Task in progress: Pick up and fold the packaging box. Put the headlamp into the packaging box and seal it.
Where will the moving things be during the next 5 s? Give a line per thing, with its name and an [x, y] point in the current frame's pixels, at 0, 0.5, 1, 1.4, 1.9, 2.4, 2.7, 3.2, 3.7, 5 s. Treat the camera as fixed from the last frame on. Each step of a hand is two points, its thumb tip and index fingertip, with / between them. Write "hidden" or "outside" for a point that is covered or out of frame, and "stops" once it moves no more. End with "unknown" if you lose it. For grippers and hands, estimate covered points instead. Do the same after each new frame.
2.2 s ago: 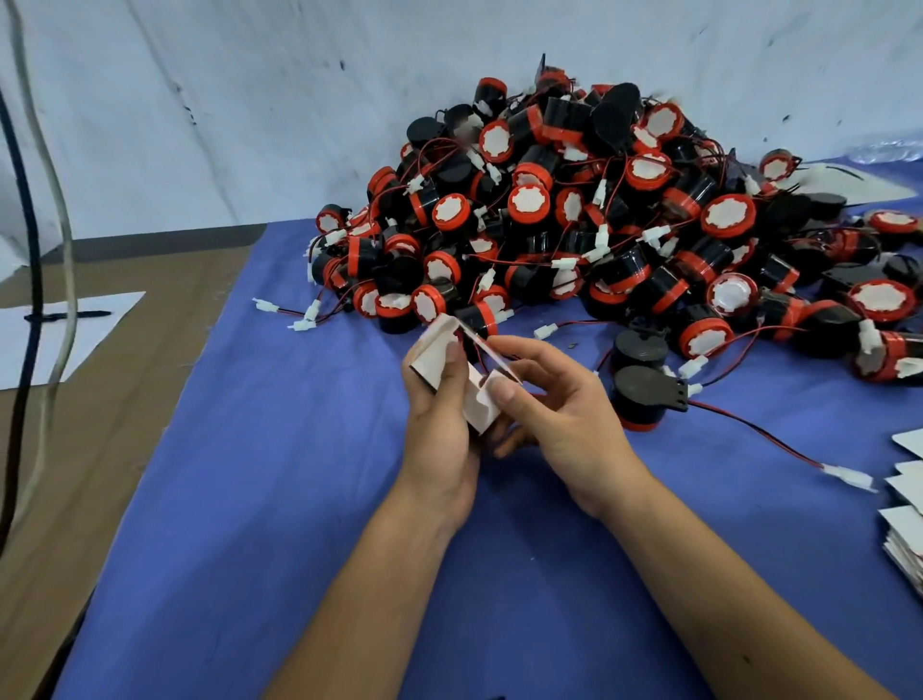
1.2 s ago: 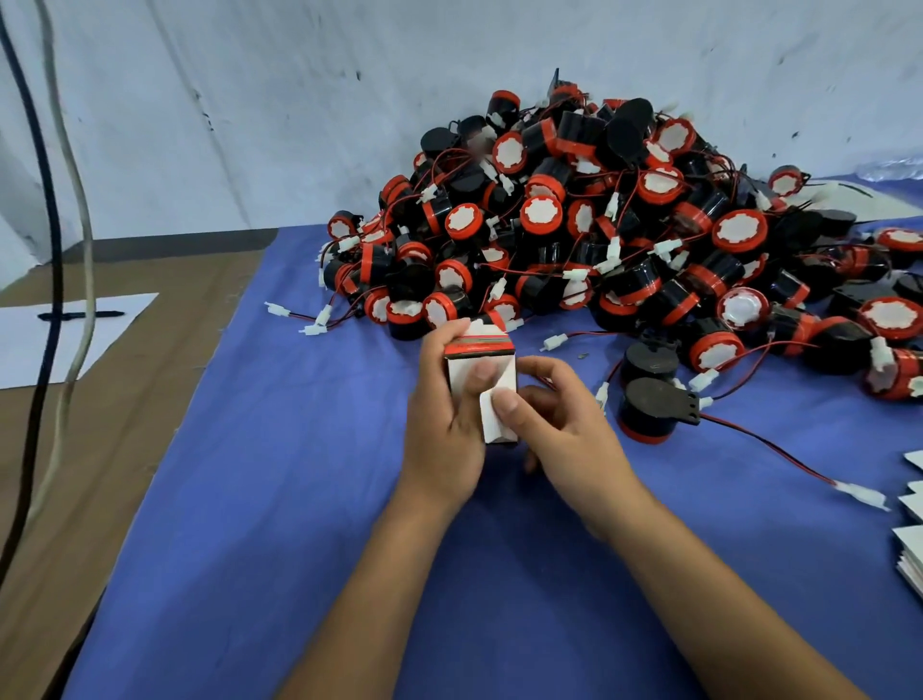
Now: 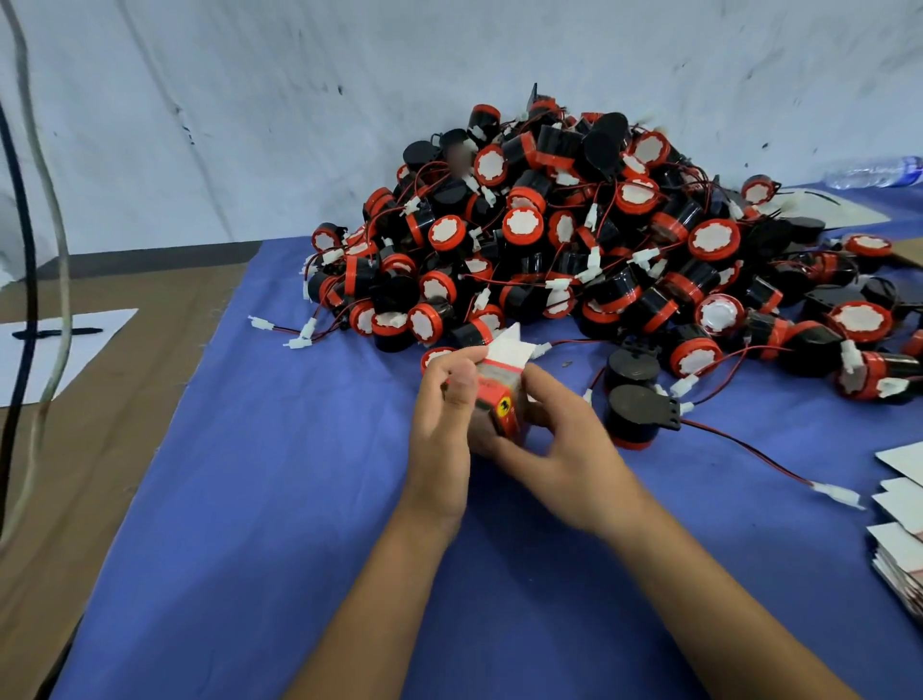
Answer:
small red and white packaging box: [498, 390] [388, 396] [398, 392] [477, 401] [506, 413] [508, 443] [510, 429] [489, 415] stops
black and red headlamp with wire: [637, 414] [637, 414] [637, 414] [621, 386] [596, 341] [489, 383] [514, 389] [484, 414] [482, 417] hidden
black and red headlamp with wire: hidden [475, 336] [538, 334] [581, 323] [589, 328] [599, 334] stops
black and red headlamp with wire: [438, 361] [438, 361] [497, 361] [554, 325] stops
left hand: [476, 364]/[490, 356] [339, 400]/[331, 384] [355, 412]/[347, 387] [441, 386]/[432, 371] [472, 403]/[476, 396] [480, 404]/[480, 369] [472, 383]/[495, 379] [472, 407]/[490, 383] [483, 408]/[482, 390] [480, 401]/[494, 379]
right hand: [490, 438]/[493, 407] [466, 335]/[484, 319] [519, 337]/[548, 328] [576, 341]/[599, 332] [630, 309]/[580, 350] [473, 389]/[493, 353] [519, 377]/[519, 366] [491, 386]/[497, 390] [538, 414]/[514, 421] [496, 396]/[495, 388]

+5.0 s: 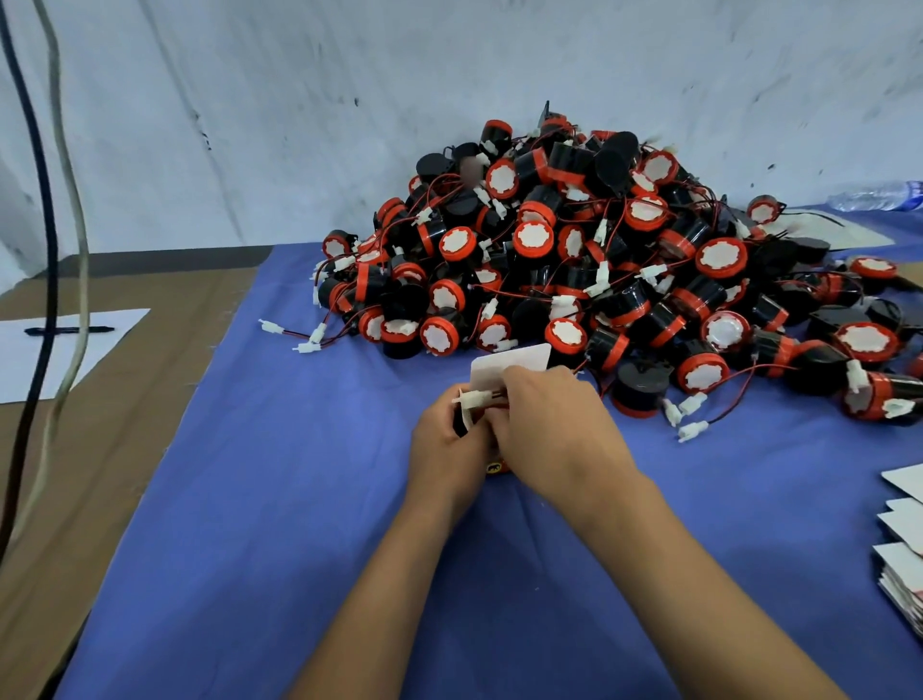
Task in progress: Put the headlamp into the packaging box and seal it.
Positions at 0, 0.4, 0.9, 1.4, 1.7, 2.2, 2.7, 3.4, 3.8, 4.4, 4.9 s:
small red and white packaging box: [498, 419] [501, 416] [514, 427] [506, 421] [511, 412] [517, 416] [515, 420] [526, 427] stops
left hand: [488, 409]/[502, 389] [500, 423]/[509, 402] [498, 423]/[515, 389] [523, 423]/[516, 401] [521, 434]/[511, 396] [516, 438]/[512, 393] [514, 442]/[515, 400] [525, 445]/[522, 414] [527, 444]/[525, 412] [536, 462]/[526, 395] [509, 460]/[500, 397]
right hand: [504, 406]/[503, 398] [505, 395]/[509, 385] [542, 396]/[533, 389] [542, 394]/[529, 391] [531, 408]/[513, 410] [524, 401]/[505, 405] [519, 421]/[508, 426] [517, 418]/[488, 415] [504, 417]/[497, 424] [519, 435]/[512, 456] [613, 357]/[594, 353]

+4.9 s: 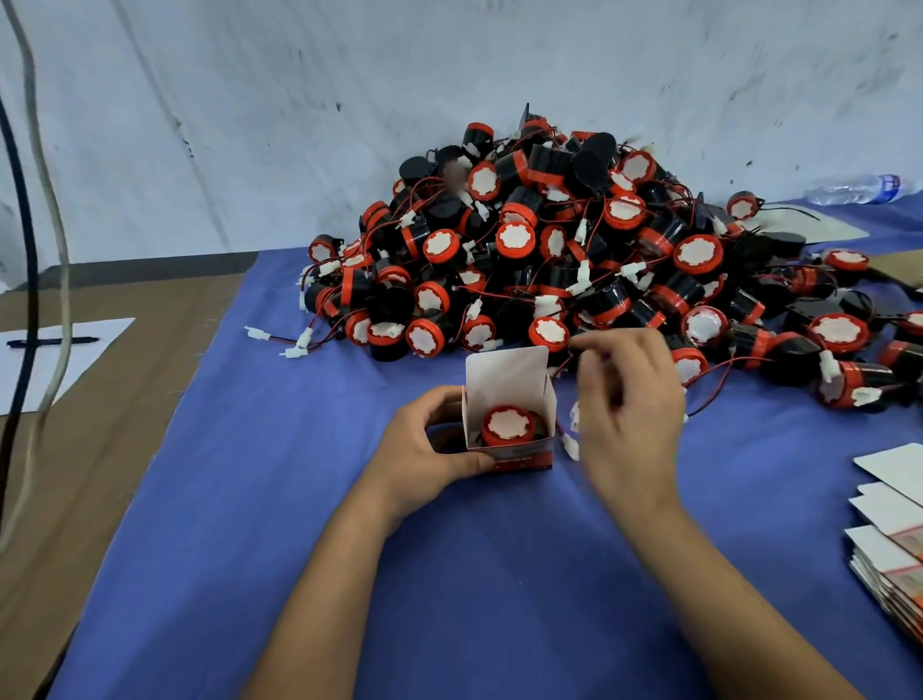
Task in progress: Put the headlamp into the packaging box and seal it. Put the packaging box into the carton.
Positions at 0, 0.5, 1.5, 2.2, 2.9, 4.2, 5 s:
small red and white packaging box: [509, 426] [501, 438] [493, 452] [496, 442] [491, 446] [482, 436] [507, 450]
left hand: [494, 458]/[484, 396] [469, 407]/[480, 396] [457, 430]/[468, 410] [498, 461]/[487, 435] [490, 471]/[483, 405] [477, 440]/[479, 420] [489, 452]/[493, 419]
right hand: [590, 354]/[572, 351] [524, 412]/[506, 393] [525, 424]/[499, 403] [494, 470]/[487, 429] [502, 420]/[483, 397] [503, 437]/[491, 430] [523, 428]/[519, 431]

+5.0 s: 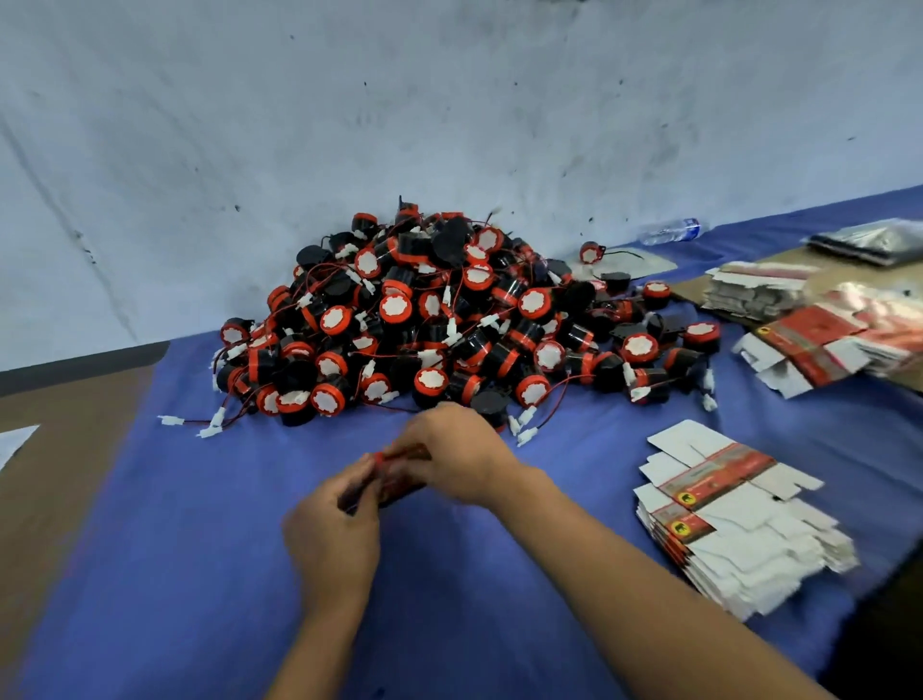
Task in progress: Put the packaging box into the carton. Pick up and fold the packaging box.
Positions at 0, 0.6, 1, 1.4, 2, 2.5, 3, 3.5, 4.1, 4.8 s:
small red and white packaging box: [387, 479] outside hidden hidden hidden hidden hidden hidden hidden hidden
small red and white packaging box: [721, 473] [721, 473] [721, 473] [721, 473] [645, 446] [367, 482] [391, 446] [367, 465] [344, 457] [343, 460]
left hand: [373, 483]/[374, 456] outside outside [661, 442]/[665, 447] [615, 428]/[605, 428] [354, 480]/[357, 459] [372, 497]/[344, 403] [392, 498]/[339, 394] [366, 473]/[340, 406] [370, 485]/[347, 416]
right hand: [394, 459]/[394, 462] outside outside [777, 375]/[795, 391] [624, 475]/[645, 401] [351, 548]/[359, 408] [389, 424]/[379, 431] [371, 435]/[348, 466] [351, 465]/[352, 419] [384, 466]/[358, 443]

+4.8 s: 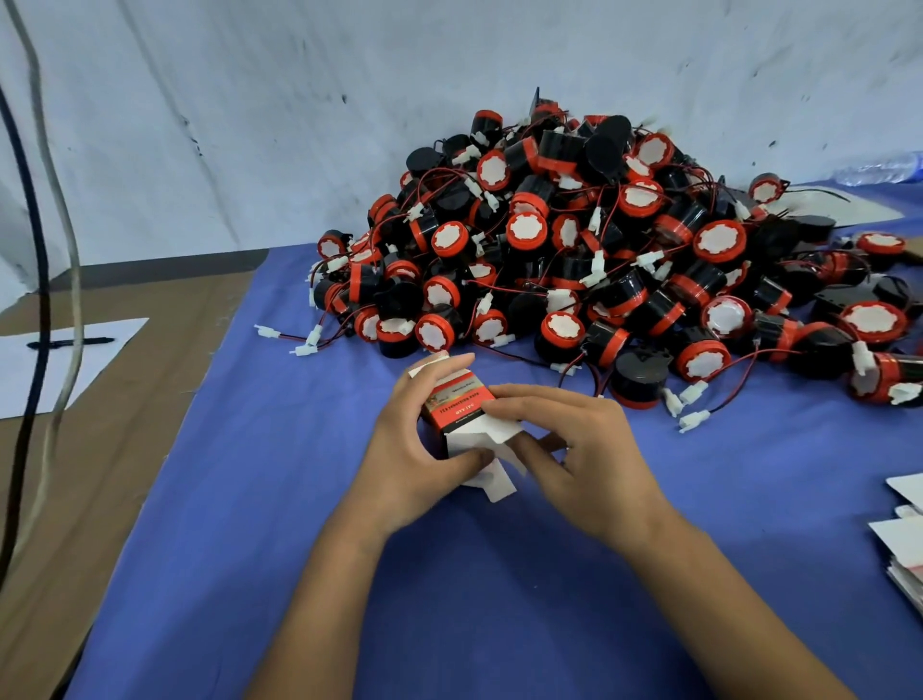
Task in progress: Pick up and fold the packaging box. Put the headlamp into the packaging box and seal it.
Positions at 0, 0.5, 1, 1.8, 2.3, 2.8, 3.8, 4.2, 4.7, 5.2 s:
small red and white packaging box: [466, 416] [453, 387] [503, 404] [461, 408] [496, 402] [495, 397] [515, 423] [497, 418] [477, 410] [474, 408]
black and red headlamp with wire: [561, 333] [561, 333] [561, 333] [561, 333] [561, 333] [561, 333] [561, 333] [561, 333] [561, 333] [540, 335]
left hand: [493, 451]/[472, 359] [451, 370]/[426, 330] [526, 403]/[493, 333] [466, 373]/[460, 352] [531, 429]/[492, 332] [510, 397]/[534, 350] [517, 467]/[508, 351] [508, 444]/[493, 352] [441, 398]/[451, 387] [435, 404]/[444, 397]
right hand: [513, 431]/[486, 397] [505, 396]/[503, 355] [505, 404]/[497, 370] [467, 442]/[479, 364] [508, 414]/[493, 366] [520, 393]/[500, 364] [507, 422]/[499, 381] [497, 433]/[493, 387] [548, 398]/[528, 386] [527, 351]/[543, 303]

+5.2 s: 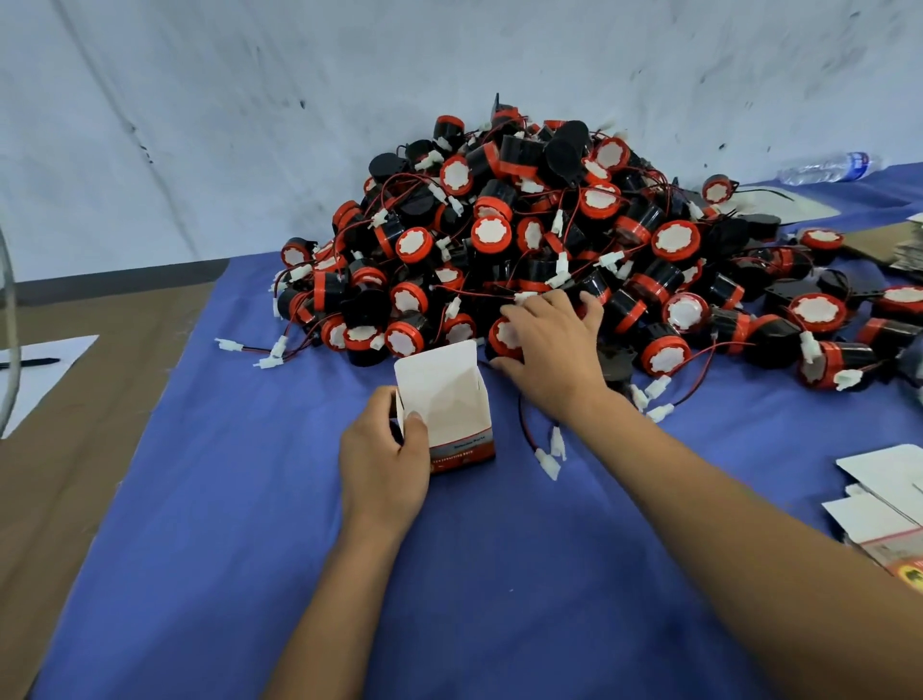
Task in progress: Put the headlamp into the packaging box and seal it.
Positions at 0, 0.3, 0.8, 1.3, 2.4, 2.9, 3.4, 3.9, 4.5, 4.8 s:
small red and white packaging box: [446, 413] [431, 411] [429, 411] [434, 411] [460, 426] [456, 451] [461, 438] [447, 412] [455, 409] [473, 419]
black and red headlamp with wire: [509, 336] [543, 308] [520, 338] [483, 339] stops
black and red headlamp with wire: [616, 364] [616, 364] [616, 364] [616, 364] [513, 331] [429, 366] [441, 397] [441, 423] hidden hidden
left hand: [406, 411]/[415, 403] [394, 416]/[398, 414] [388, 412]/[393, 405] [392, 411]/[399, 407] [426, 419]/[439, 418] [434, 418]/[439, 429] [428, 406]/[446, 398] [438, 412]/[445, 392] [452, 431]/[458, 412] [473, 434]/[467, 403]
right hand: [496, 353]/[511, 305] [557, 300]/[551, 298] [518, 352]/[515, 306] [493, 378]/[474, 308] [517, 309]/[469, 334] [459, 302]/[405, 338] [428, 415]/[444, 381] [451, 423]/[450, 411] [455, 409]/[461, 421] [459, 405]/[467, 392]

